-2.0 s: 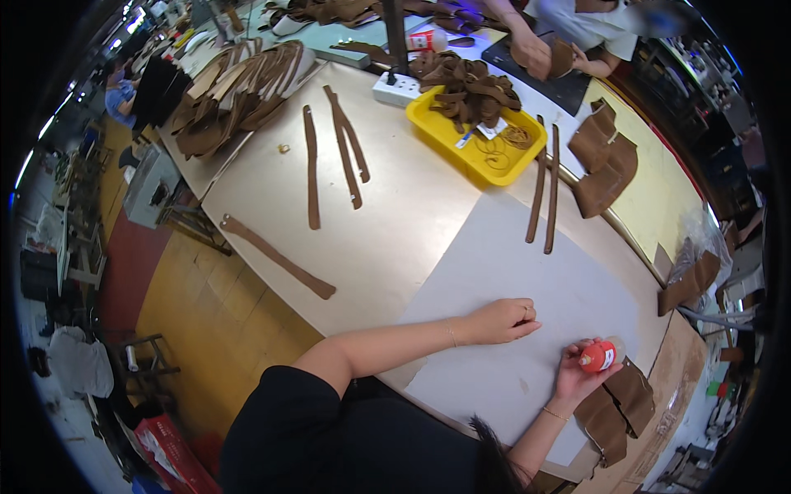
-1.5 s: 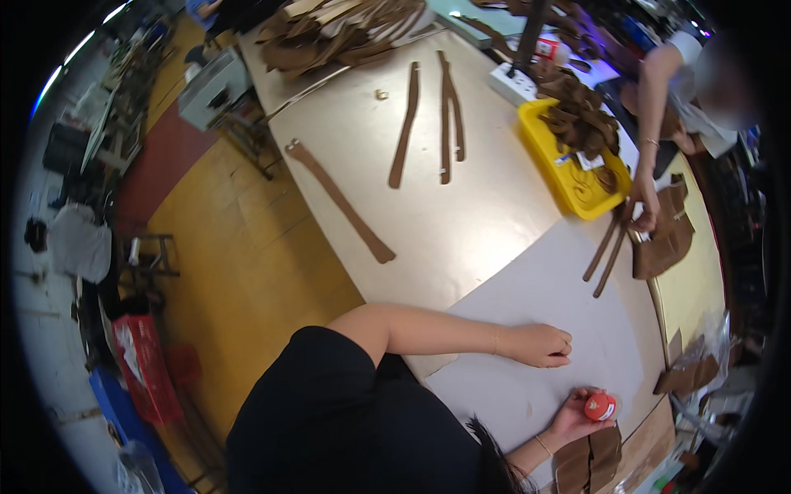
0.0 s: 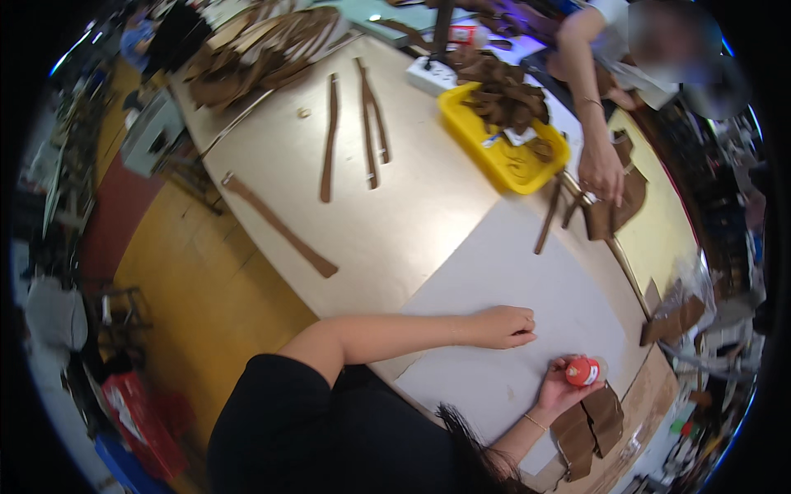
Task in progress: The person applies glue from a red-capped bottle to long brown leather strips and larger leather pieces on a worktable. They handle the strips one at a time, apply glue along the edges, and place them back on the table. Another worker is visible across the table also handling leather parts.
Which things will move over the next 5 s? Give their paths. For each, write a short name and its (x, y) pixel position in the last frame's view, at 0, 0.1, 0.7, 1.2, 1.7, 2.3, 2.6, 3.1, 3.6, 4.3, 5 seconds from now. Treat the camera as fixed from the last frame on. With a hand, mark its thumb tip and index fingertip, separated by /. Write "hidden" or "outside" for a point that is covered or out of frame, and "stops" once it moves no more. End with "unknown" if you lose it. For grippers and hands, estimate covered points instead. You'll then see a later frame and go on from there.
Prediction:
left hand: (532, 339)/(519, 336) (529, 338)/(517, 336) (452, 277)/(454, 279) (231, 180)/(221, 171) (245, 188)/(232, 176) (245, 191)/(233, 179) (247, 191)/(234, 180) (247, 194)/(224, 182) (244, 197)/(221, 197) (244, 197)/(223, 195) (231, 187)/(214, 189)

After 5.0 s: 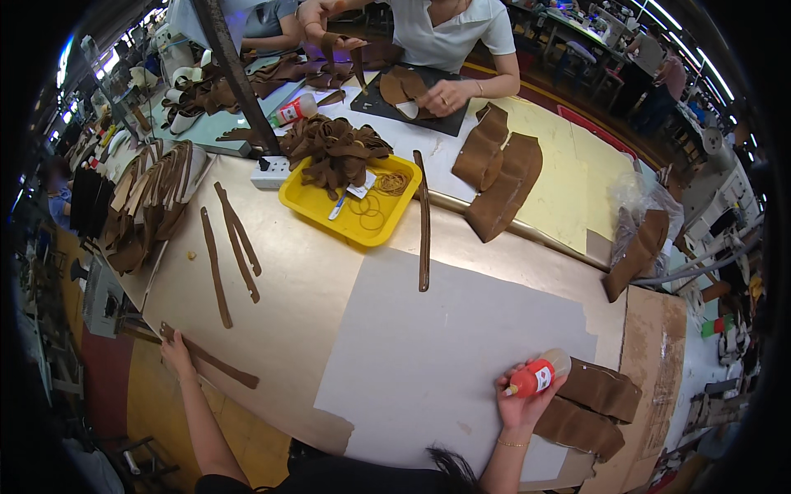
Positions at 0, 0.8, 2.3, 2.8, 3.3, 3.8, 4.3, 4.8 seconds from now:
left hand: (176, 329)/(165, 334) (169, 319)/(169, 328) (161, 327)/(156, 323) stops

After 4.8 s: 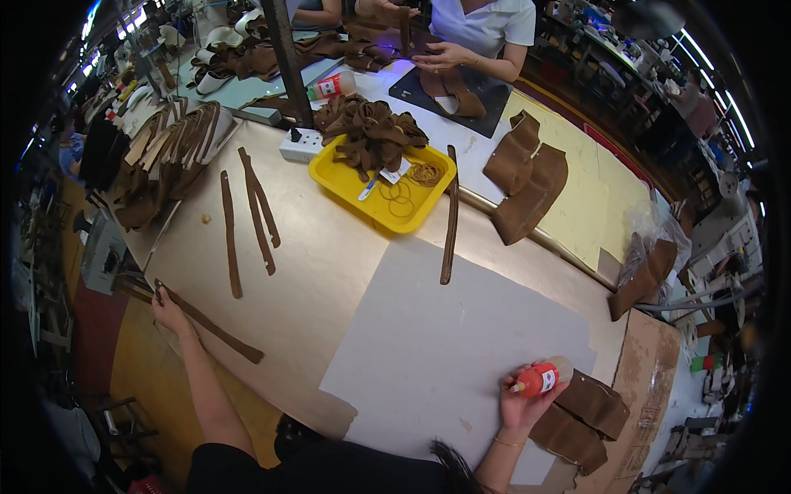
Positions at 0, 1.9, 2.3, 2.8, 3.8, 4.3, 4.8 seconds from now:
long brown leather strip: (209, 325) (190, 313) (139, 326) (324, 371) (364, 373) (364, 377) (361, 384)
brown leather strip with white dot: (209, 325) (186, 317) (137, 330) (323, 374) (364, 376) (365, 379) (361, 384)
left hand: (160, 287)/(162, 288) (128, 278)/(131, 271) (84, 316)/(81, 306) (390, 351)/(386, 348) (450, 376)/(452, 366) (451, 379)/(472, 359) (441, 377)/(466, 347)

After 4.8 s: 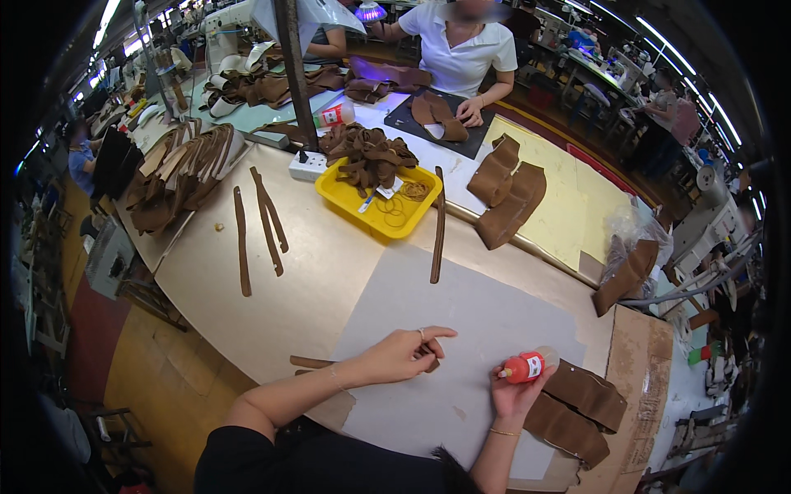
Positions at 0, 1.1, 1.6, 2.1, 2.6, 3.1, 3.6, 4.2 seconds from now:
red-capped glue bottle: (529, 364) (530, 362) (530, 364) (528, 364) (531, 369) (555, 393) (558, 384) (562, 387)
long brown leather strip: (358, 368) (383, 367) (368, 328) (363, 289) (456, 347) (472, 347) (469, 352) (463, 352)
brown leather strip with white dot: (358, 373) (380, 372) (361, 334) stops
left hand: (432, 360)/(454, 333) (372, 305)/(382, 273) (333, 261)/(332, 251) (335, 248)/(343, 234) (438, 376)/(481, 344) (474, 301)/(487, 285) (453, 379)/(475, 376) (460, 415)/(461, 412)
right hand: (556, 367)/(530, 354) (557, 363)/(530, 353) (557, 365)/(531, 354) (555, 365)/(527, 354) (560, 373)/(527, 356) (584, 405)/(550, 374) (584, 399)/(554, 366) (586, 404)/(559, 369)

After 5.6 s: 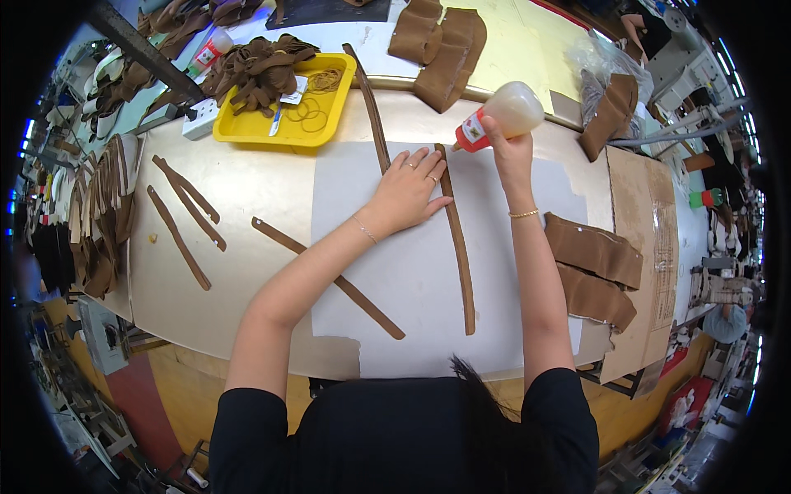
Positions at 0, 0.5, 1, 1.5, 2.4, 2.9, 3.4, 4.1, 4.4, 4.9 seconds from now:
red-capped glue bottle: (498, 117) (463, 103) (476, 106) (473, 109) (475, 119) (476, 138) (484, 159) (482, 158) (485, 172) (488, 206)
left hand: (447, 198)/(442, 161) (448, 200)/(441, 163) (448, 200)/(441, 163) (446, 204)/(438, 166) (444, 204)/(437, 162) (442, 206)/(437, 161) (440, 205)/(437, 161) (437, 218)/(439, 185) (443, 223)/(440, 182) (446, 225)/(440, 181)
right hand: (485, 117)/(492, 110) (437, 111)/(456, 99) (452, 109)/(469, 101) (454, 108)/(469, 103) (457, 117)/(469, 112) (457, 138)/(470, 132) (466, 157)/(477, 149) (462, 160)/(474, 149) (465, 175)/(474, 165) (466, 216)/(478, 199)

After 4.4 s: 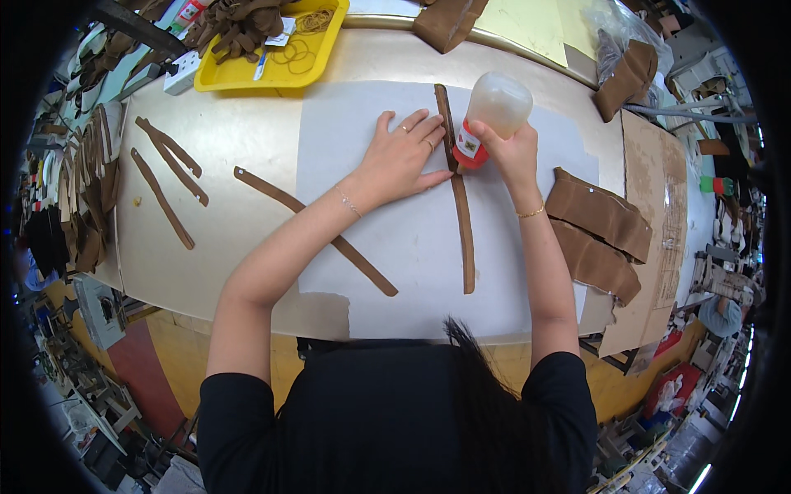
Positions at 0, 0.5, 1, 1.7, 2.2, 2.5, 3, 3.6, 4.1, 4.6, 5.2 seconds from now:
red-capped glue bottle: (492, 119) (494, 156) (514, 163) (510, 181) (507, 194) (507, 213) (509, 247) (547, 270) (599, 215) (583, 213) (575, 212)
long brown leather strip: (460, 189) (460, 189) (460, 189) (460, 189) (460, 189) (460, 189) (460, 189) (460, 189) (460, 189) (452, 188) (480, 118)
left hand: (444, 172)/(442, 128) (447, 175)/(442, 127) (437, 245)/(452, 219) (440, 259)/(456, 236) unknown
right hand: (470, 120)/(481, 111) (470, 164)/(483, 148) (498, 166)/(502, 153) unknown

